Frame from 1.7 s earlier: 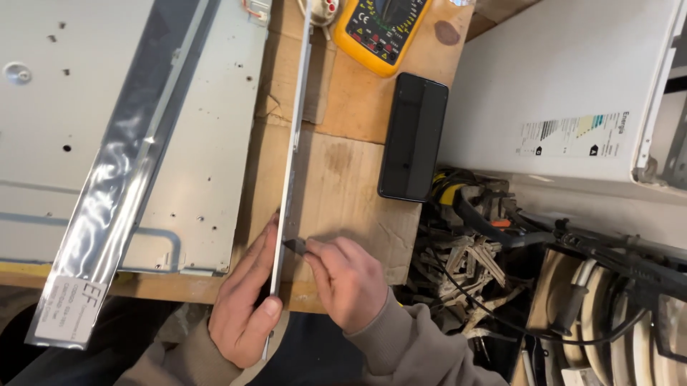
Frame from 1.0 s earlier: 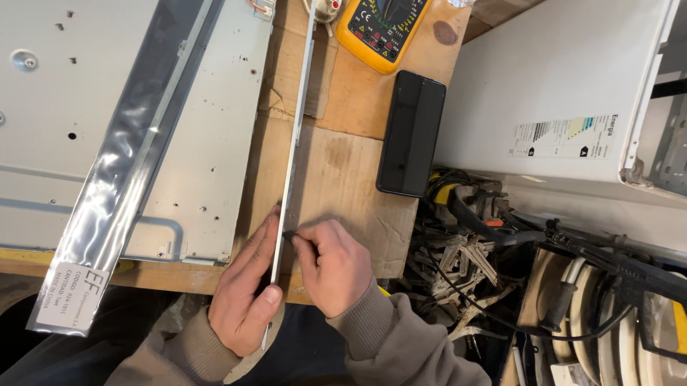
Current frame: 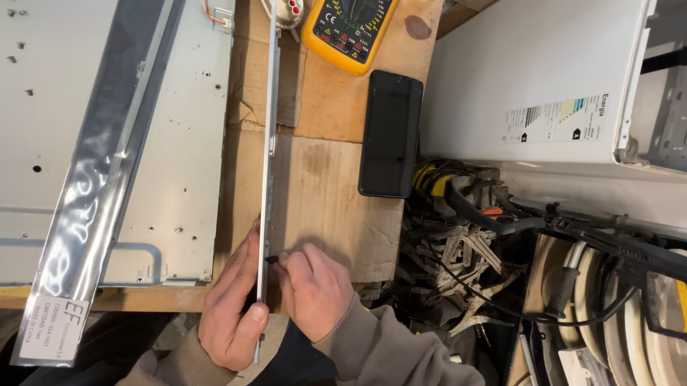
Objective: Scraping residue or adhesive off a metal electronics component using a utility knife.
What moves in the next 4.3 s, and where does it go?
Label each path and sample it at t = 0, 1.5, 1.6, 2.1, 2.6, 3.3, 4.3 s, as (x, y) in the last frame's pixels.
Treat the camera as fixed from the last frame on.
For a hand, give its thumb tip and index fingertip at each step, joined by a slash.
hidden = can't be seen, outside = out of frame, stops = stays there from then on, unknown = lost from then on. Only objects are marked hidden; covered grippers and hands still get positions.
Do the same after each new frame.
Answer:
yellow utility knife: (275, 261) (279, 283) (279, 285) (281, 292) (319, 320) (317, 333) (320, 303)
left hand: (257, 302)/(253, 231) (264, 296)/(257, 227) (264, 295)/(257, 227) (266, 296)/(260, 228) (268, 294)/(260, 228) (270, 294)/(262, 226) (266, 298)/(259, 228)
right hand: (282, 270)/(284, 260) (281, 286)/(292, 289) (282, 290)/(291, 291) (284, 298)/(287, 293) (281, 309)/(290, 310) (281, 326)/(287, 321) (281, 289)/(289, 280)

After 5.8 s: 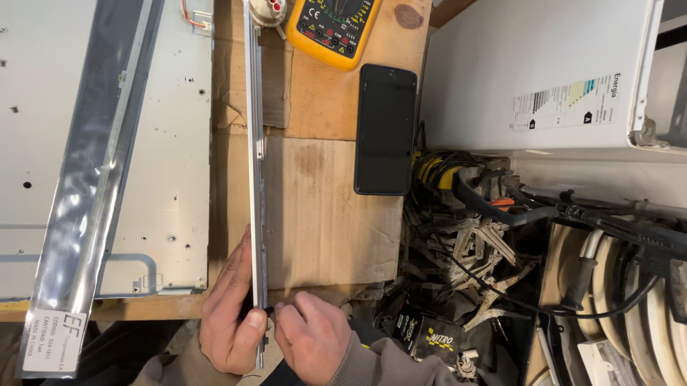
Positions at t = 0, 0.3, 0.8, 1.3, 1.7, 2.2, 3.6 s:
yellow utility knife: (317, 329) (314, 336) (318, 317) (319, 323) (321, 328) (324, 325) (333, 318)
right hand: (277, 321)/(282, 315) (278, 332)/(284, 326) (280, 308)/(287, 301) (278, 320)/(283, 311) (279, 328)/(286, 323) (280, 330)/(282, 318) (277, 325)/(282, 317)

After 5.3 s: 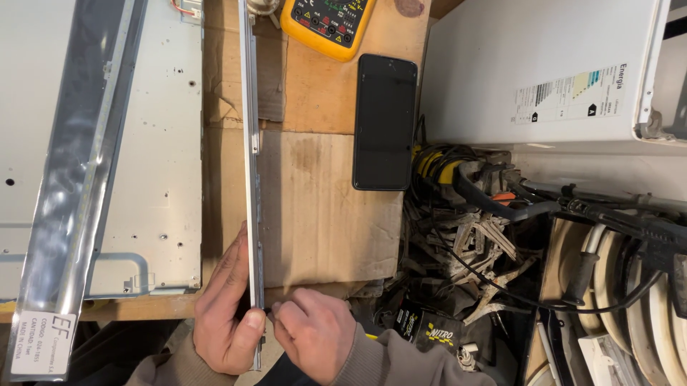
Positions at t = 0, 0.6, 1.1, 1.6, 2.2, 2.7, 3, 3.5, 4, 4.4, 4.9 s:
yellow utility knife: (320, 324) (346, 357) (324, 332) (322, 334) (322, 332) (323, 324) (325, 325) (321, 325) (322, 320) (323, 315) (323, 321)
right hand: (277, 323)/(279, 310) (290, 361)/(297, 357) (280, 331)/(287, 324) (276, 334)/(287, 328) (276, 332)/(285, 327) (278, 319)/(284, 314) (277, 325)/(283, 318) (278, 323)/(286, 319) (277, 317)/(286, 314) (277, 318)/(285, 312) (277, 325)/(285, 319)

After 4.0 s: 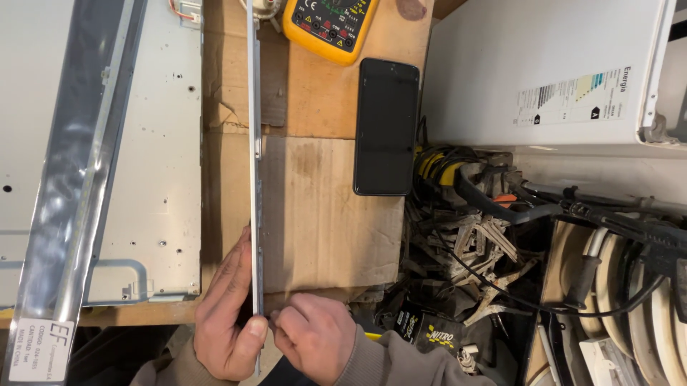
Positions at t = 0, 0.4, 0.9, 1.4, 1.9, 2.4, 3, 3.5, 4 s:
yellow utility knife: (322, 329) (323, 324) (323, 329) (324, 341) (334, 359) (337, 343) (338, 356) (336, 359) (341, 342)
right hand: (277, 326)/(286, 323) (277, 326)/(284, 321) (276, 334)/(285, 327) (274, 350)/(284, 342) (285, 367)/(305, 355) (315, 361)/(333, 353) (319, 371)/(330, 348) (328, 360)/(331, 356) (325, 353)/(333, 346)

